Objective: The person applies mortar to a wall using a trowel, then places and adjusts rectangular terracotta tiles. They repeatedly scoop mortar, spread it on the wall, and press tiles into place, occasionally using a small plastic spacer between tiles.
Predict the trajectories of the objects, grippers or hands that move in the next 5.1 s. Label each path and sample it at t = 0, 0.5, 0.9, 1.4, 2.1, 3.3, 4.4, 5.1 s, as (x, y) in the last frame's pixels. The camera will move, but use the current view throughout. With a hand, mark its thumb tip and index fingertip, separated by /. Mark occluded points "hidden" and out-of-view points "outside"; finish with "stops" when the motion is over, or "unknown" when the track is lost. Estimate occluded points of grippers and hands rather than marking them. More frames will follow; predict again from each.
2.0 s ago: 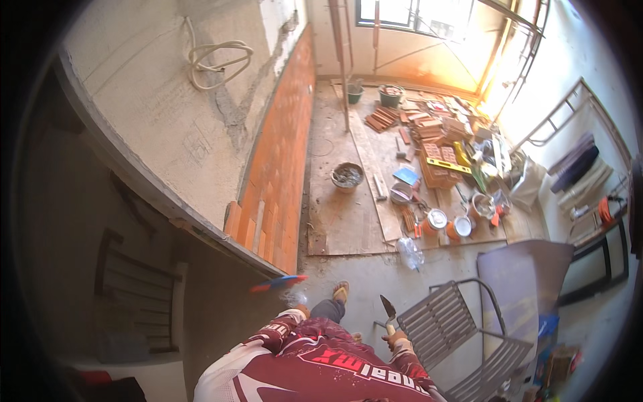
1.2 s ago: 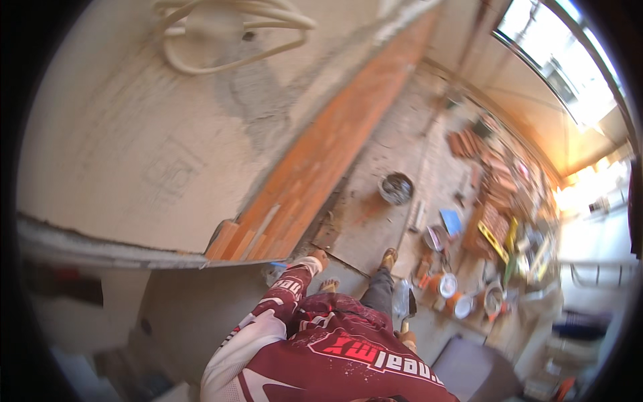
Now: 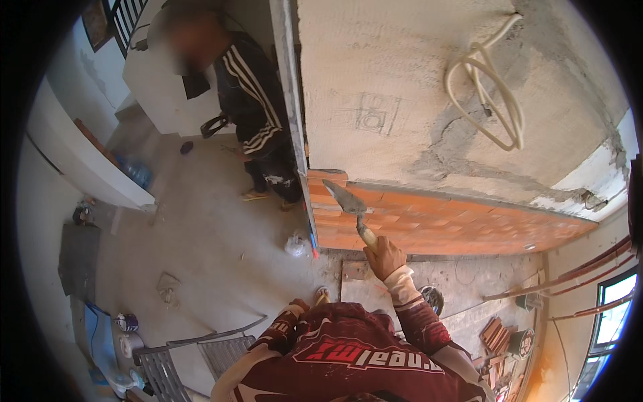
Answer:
pointed trowel with wooden handle: (358, 213) (336, 203) (342, 200) (366, 200) (380, 228) (370, 241) (347, 220) (346, 218)
left hand: (305, 312)/(304, 310) (280, 301)/(279, 298) (301, 308)/(299, 304) (291, 305)/(289, 303) (280, 299)/(280, 298) (299, 293)/(295, 291) (282, 298)/(282, 298) (301, 285)/(298, 283)
right hand: (367, 249)/(379, 244) (346, 243)/(360, 228) (351, 241)/(367, 223) (373, 239)/(386, 223) (383, 264)/(394, 251) (362, 275)/(364, 275) (332, 250)/(337, 256) (330, 245)/(336, 254)

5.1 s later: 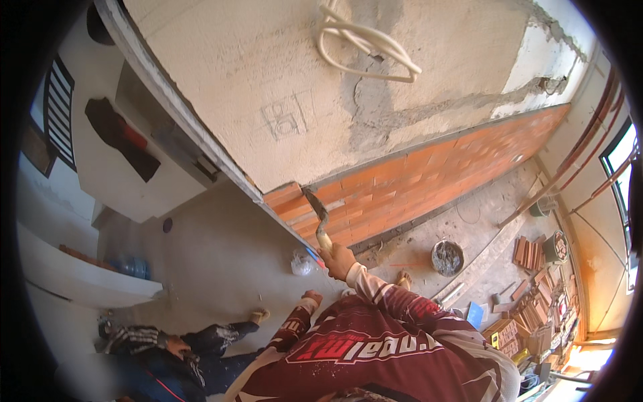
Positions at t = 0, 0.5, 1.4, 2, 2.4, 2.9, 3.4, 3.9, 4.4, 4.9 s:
pointed trowel with wooden handle: (321, 218) (339, 224) (349, 200) (332, 214) (366, 197) (338, 205) (380, 203) (368, 198) (381, 195) (367, 198)
left hand: (320, 296)/(317, 295) (316, 315)/(315, 313) (312, 321)/(311, 320) (317, 298)/(314, 301) (316, 313)/(317, 312) (315, 302)/(312, 303) (312, 319)/(307, 316) (318, 299)/(315, 300) (311, 323)/(306, 320) (315, 305)/(311, 306)
right hand: (318, 249)/(329, 254) (341, 259)/(352, 258) (363, 236)/(371, 219) (340, 244)/(346, 250) (369, 230)/(379, 231) (351, 242)/(361, 224) (386, 235)/(394, 222) (381, 231)/(390, 214) (388, 229)/(398, 214) (380, 231)/(389, 214)

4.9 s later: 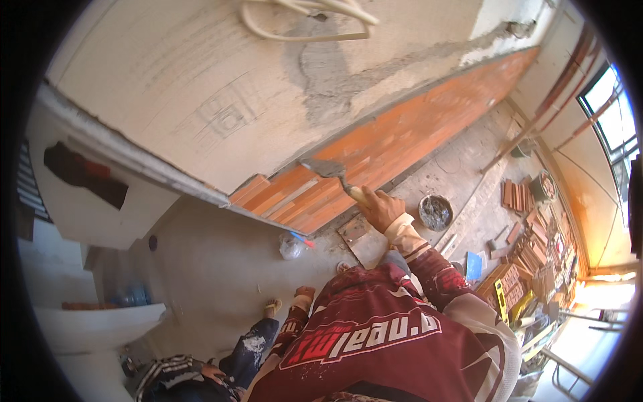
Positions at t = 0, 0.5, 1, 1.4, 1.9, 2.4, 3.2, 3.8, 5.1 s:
pointed trowel with wooden handle: (338, 175) (431, 237) (446, 296) (457, 237) (434, 215) stops
left hand: (313, 291)/(310, 292) (305, 301)/(299, 297) (312, 249)/(311, 250) (372, 239)/(370, 239) (357, 266)/(350, 267) (383, 234)/(379, 235) (396, 192)/(395, 195) (505, 237)/(500, 227) (480, 213)/(474, 193)
right hand: (359, 207)/(365, 187) (422, 256)/(428, 261) (438, 301)/(438, 312) (448, 245)/(448, 253) (424, 220)/(421, 222) (437, 260)/(436, 263) (466, 268)/(458, 276) (500, 221)/(499, 224) (490, 220)/(482, 225)

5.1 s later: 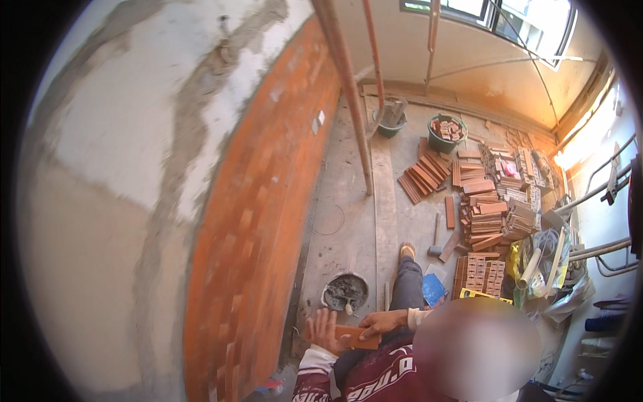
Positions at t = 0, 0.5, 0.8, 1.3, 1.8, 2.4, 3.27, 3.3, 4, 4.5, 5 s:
long rectangular terracotta tile: (355, 337) (295, 375) (285, 379) (230, 383) (204, 389) (195, 387) (195, 389) (195, 389) (192, 388) stops
left hand: (350, 332)/(332, 312) (266, 382)/(277, 375) (266, 387)/(272, 383) outside/(232, 399) outside outside outside outside outside stops
right hand: (362, 337)/(362, 337) (313, 384)/(313, 375) (295, 376)/(288, 367) (222, 364)/(216, 360) (199, 373)/(192, 363) (194, 372)/(189, 363) (190, 371)/(189, 368) (190, 371)/(189, 368) (194, 372)/(191, 367) (191, 374)/(187, 369) (190, 377)/(187, 372)

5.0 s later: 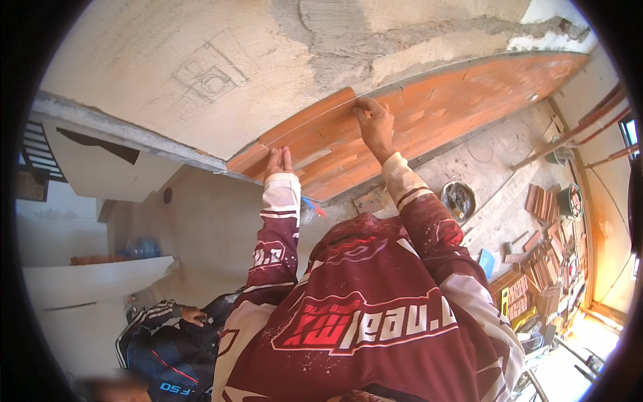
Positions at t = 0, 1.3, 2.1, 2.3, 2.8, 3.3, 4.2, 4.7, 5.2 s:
long rectangular terracotta tile: (309, 121) (309, 122) (312, 123) (313, 124) (314, 123) (316, 128) (333, 137) (405, 216) (448, 276)
left hand: (269, 149)/(276, 148) (271, 150)/(276, 150) (275, 151)/(279, 149) (275, 152)/(279, 150) (276, 151)/(278, 151) (276, 152)/(279, 152) (288, 159)/(288, 158) (348, 241)/(344, 241) (349, 288)/(341, 289)
right hand: (356, 109)/(358, 101) (356, 108)/(358, 102) (358, 106)/(360, 102) (358, 107)/(360, 103) (354, 109)/(359, 104) (357, 106)/(359, 105) (382, 122)/(376, 127) (431, 228)/(428, 230) (447, 286)/(445, 289)

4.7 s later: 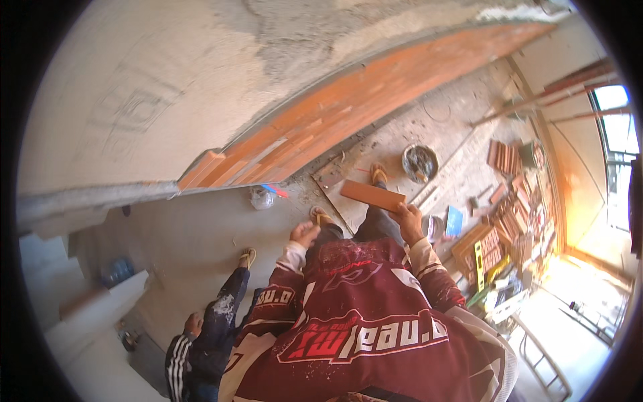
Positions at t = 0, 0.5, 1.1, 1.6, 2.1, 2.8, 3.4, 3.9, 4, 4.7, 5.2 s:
long rectangular terracotta tile: (373, 195) (422, 243) (407, 207) (400, 215) (400, 215) (400, 215) (400, 215) hidden hidden hidden hidden
left hand: (318, 227)/(313, 225) (328, 274)/(320, 276) (317, 304)/(305, 310) (297, 300)/(285, 304) (315, 282)/(307, 278) (313, 278)/(305, 268) (315, 262)/(307, 255) (198, 201)/(188, 197) (180, 201)/(171, 203) (202, 186)/(185, 183) (202, 180)/(187, 175)
right hand: (400, 202)/(397, 204) (422, 251)/(420, 253) (403, 224)/(402, 226) (396, 235)/(396, 234) (355, 251)/(358, 253) (362, 263)/(369, 255) (393, 233)/(397, 236) (330, 163)/(333, 153) (290, 164)/(292, 152) (229, 156)/(233, 150) (229, 154)/(236, 149)

